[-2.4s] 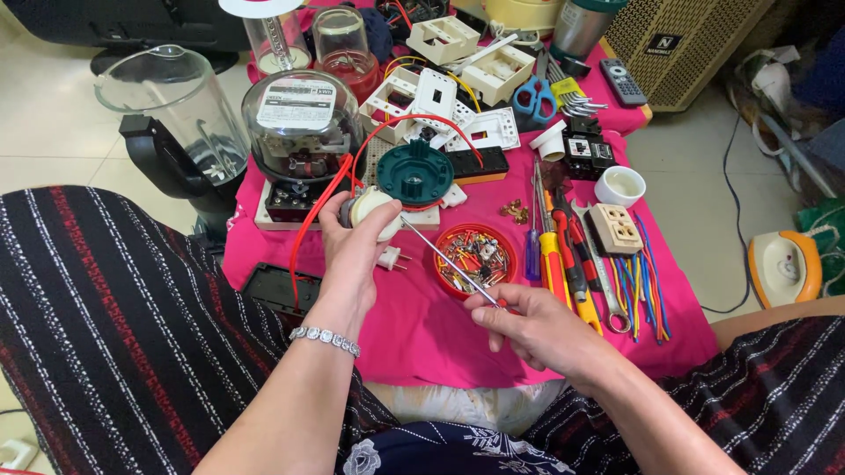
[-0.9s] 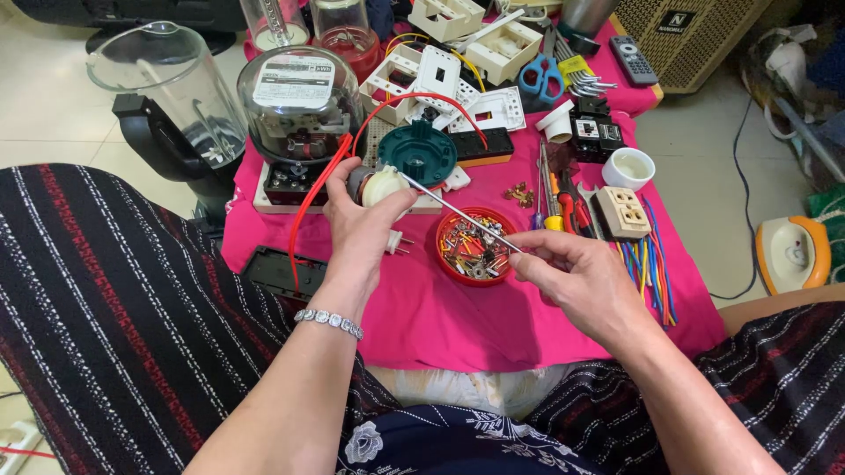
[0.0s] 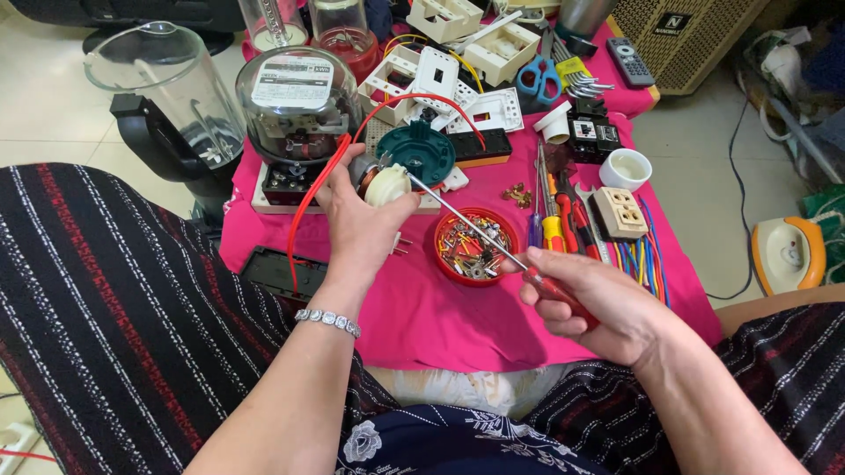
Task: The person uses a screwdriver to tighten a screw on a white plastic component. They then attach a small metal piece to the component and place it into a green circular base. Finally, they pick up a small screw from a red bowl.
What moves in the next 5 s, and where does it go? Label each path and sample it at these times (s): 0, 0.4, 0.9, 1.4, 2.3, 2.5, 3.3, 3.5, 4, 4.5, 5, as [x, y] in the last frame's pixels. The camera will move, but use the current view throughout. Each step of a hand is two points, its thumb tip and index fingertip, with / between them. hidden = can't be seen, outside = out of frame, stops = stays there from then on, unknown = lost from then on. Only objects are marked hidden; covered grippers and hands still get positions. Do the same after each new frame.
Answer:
long red-handled screwdriver: [524, 268] [518, 273] [523, 265] [520, 267] [512, 262] [518, 270] [507, 265] [513, 269] stops
right hand: [531, 245]/[512, 261] [525, 256]/[505, 270] [530, 246]/[505, 259] [530, 246]/[509, 265] [522, 258]/[503, 245] [541, 259]/[507, 249] [521, 260]/[497, 246] [526, 255]/[498, 243] [537, 262]/[502, 254] [537, 262]/[507, 254] [542, 258]/[507, 251]

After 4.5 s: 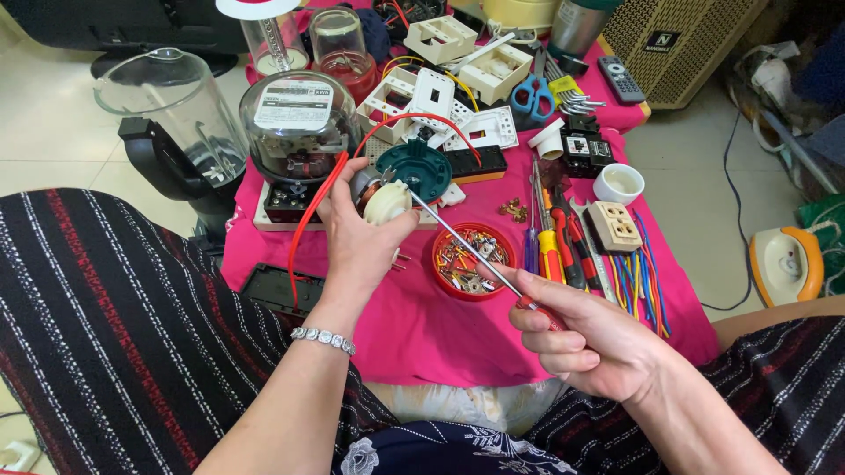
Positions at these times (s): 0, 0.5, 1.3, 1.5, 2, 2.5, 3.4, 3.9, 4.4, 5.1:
small motor with white plastic cap: [384, 202] [384, 203] [381, 214] [383, 221] [394, 227] [415, 228] [412, 240] [368, 198] [374, 196] [393, 209]
long red-handled screwdriver: [508, 285] [507, 282] [573, 224] [578, 231] [517, 262] [504, 294] stops
left hand: [408, 215]/[366, 163] [411, 218]/[367, 165] [387, 190]/[359, 193] [359, 183]/[371, 196] [358, 192]/[377, 199] [373, 193]/[397, 195] [415, 193]/[415, 205] [384, 177]/[364, 176] [352, 148]/[378, 206] [428, 203]/[397, 201]
right hand: [529, 281]/[500, 274] [534, 277]/[499, 271] [579, 228]/[568, 226] [584, 237]/[582, 230] [523, 287]/[525, 258] [463, 269]/[472, 246] [418, 243]/[427, 217] [513, 228]/[508, 217] [480, 286]/[467, 279] [469, 291]/[467, 290]

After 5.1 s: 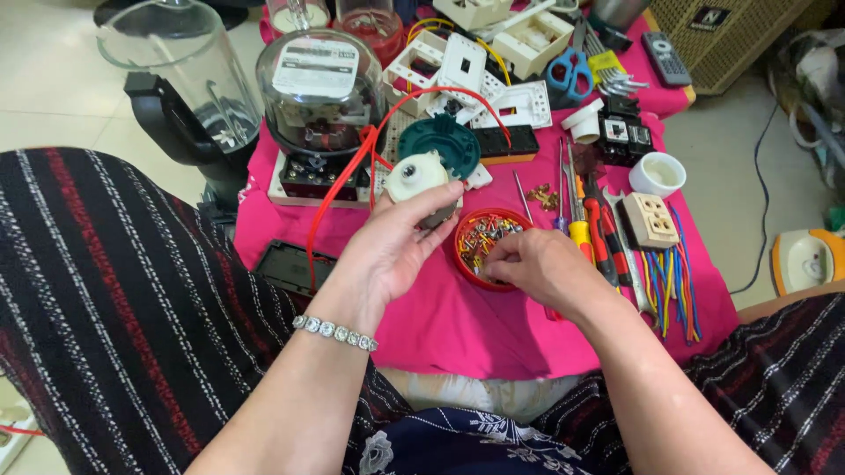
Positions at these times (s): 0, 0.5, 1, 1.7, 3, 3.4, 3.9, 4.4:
small motor with white plastic cap: [420, 185] [419, 186] [427, 193] [456, 203] [467, 205] stops
left hand: [461, 180]/[422, 176] [465, 179]/[421, 178] [474, 195]/[432, 185] [508, 241]/[459, 193] [498, 254]/[465, 186] [490, 258]/[466, 193] [488, 255]/[462, 193] [497, 255]/[470, 194]
right hand: [491, 274]/[489, 273] [491, 270]/[479, 260] [492, 247]/[483, 241] [502, 202]/[498, 188] [510, 197]/[509, 188] [509, 202]/[508, 194] [502, 204]/[502, 196] [500, 205]/[502, 199]

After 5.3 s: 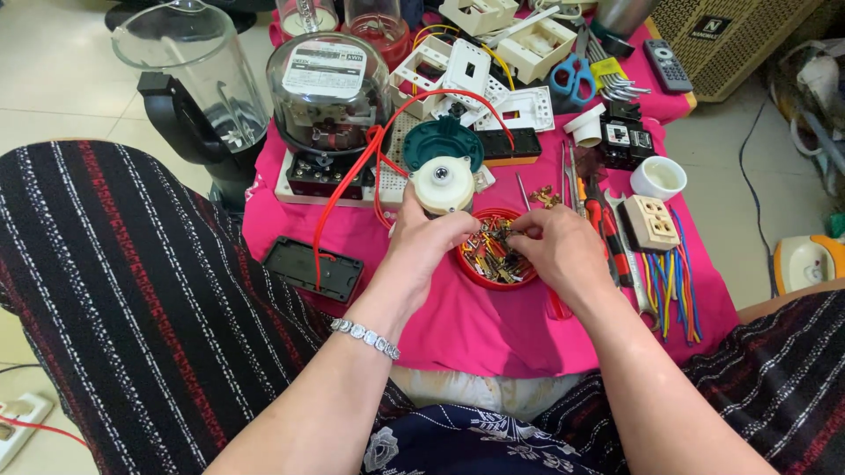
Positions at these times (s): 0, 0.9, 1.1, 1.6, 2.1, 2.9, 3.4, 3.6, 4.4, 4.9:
small motor with white plastic cap: [442, 186] [511, 228] [506, 228] [474, 200] [483, 202] [506, 185] [503, 187] [508, 184] [508, 183] [517, 180]
left hand: [482, 226]/[425, 174] [518, 260]/[516, 228] [518, 260]/[514, 232] [492, 221]/[481, 205] [504, 209]/[484, 202] [441, 190]/[457, 174] [441, 194]/[460, 175] [446, 175]/[459, 190] [461, 191]/[464, 182] [450, 191]/[449, 183]
right hand: [514, 243]/[513, 231] [521, 219]/[512, 198] [518, 228]/[508, 205] [509, 207]/[487, 201] [463, 247]/[479, 210] [474, 224]/[499, 195] [470, 227]/[496, 198] [476, 222]/[498, 195] [473, 218]/[490, 184] [482, 214]/[504, 187]

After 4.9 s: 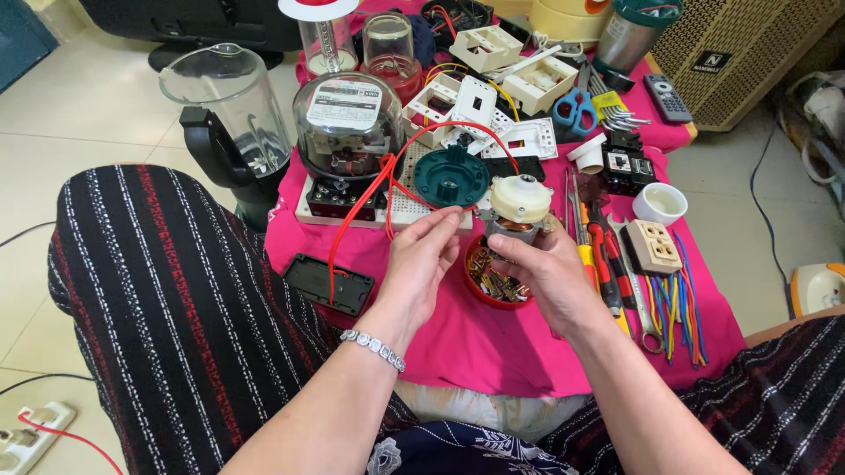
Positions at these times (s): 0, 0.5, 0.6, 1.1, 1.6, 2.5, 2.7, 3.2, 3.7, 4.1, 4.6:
small motor with white plastic cap: [518, 207] [514, 207] [514, 208] [514, 210] [513, 210] [507, 215] [508, 214] [520, 207] [516, 215] [513, 210] [467, 238]
left hand: [456, 218]/[455, 210] [456, 216]/[454, 210] [455, 217]/[453, 210] [458, 220]/[457, 214] [471, 226]/[460, 208] [479, 230]/[470, 214] [481, 230]/[471, 215] [450, 201]/[465, 195] [465, 214]/[471, 206] [463, 202]/[472, 201] [431, 201]/[468, 222]
right hand: [485, 239]/[506, 214] [481, 239]/[504, 215] [480, 241]/[503, 217] [480, 242]/[501, 219] [480, 243]/[502, 219] [477, 251]/[501, 219] [475, 250]/[499, 220] [486, 241]/[504, 210] [477, 249]/[505, 210] [477, 251]/[502, 203] [455, 279]/[467, 239]

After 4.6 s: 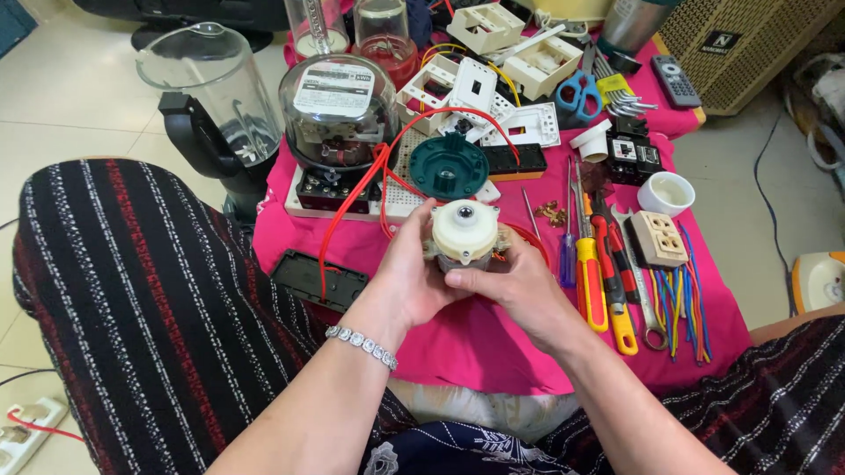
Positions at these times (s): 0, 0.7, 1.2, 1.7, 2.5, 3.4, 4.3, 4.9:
small motor with white plastic cap: [465, 234] [484, 224] [397, 189] [377, 187] [358, 180] [377, 187] [382, 189] [386, 191]
red bowl of screws: [515, 253] [515, 253] [489, 263] [494, 238] [479, 250] [479, 250] [479, 250] [500, 233]
green circular base: [448, 168] [448, 168] [448, 168] [448, 168] [462, 171] [474, 311] stops
white plug on red wire: hidden hidden [475, 198] [475, 198] hidden [474, 193] [418, 171] [418, 171]
left hand: [426, 194]/[466, 216] [437, 167]/[474, 191] [440, 197]/[384, 173] [425, 190]/[368, 172] [398, 177]/[343, 164] [416, 187]/[361, 172] [417, 190]/[369, 174] [424, 195]/[372, 177]
right hand: [451, 278]/[465, 236] [462, 266]/[476, 231] [463, 299]/[465, 271] [483, 271]/[489, 267] [458, 205]/[466, 194] [474, 213]/[472, 207] [454, 214]/[451, 204] [518, 268]/[525, 264]

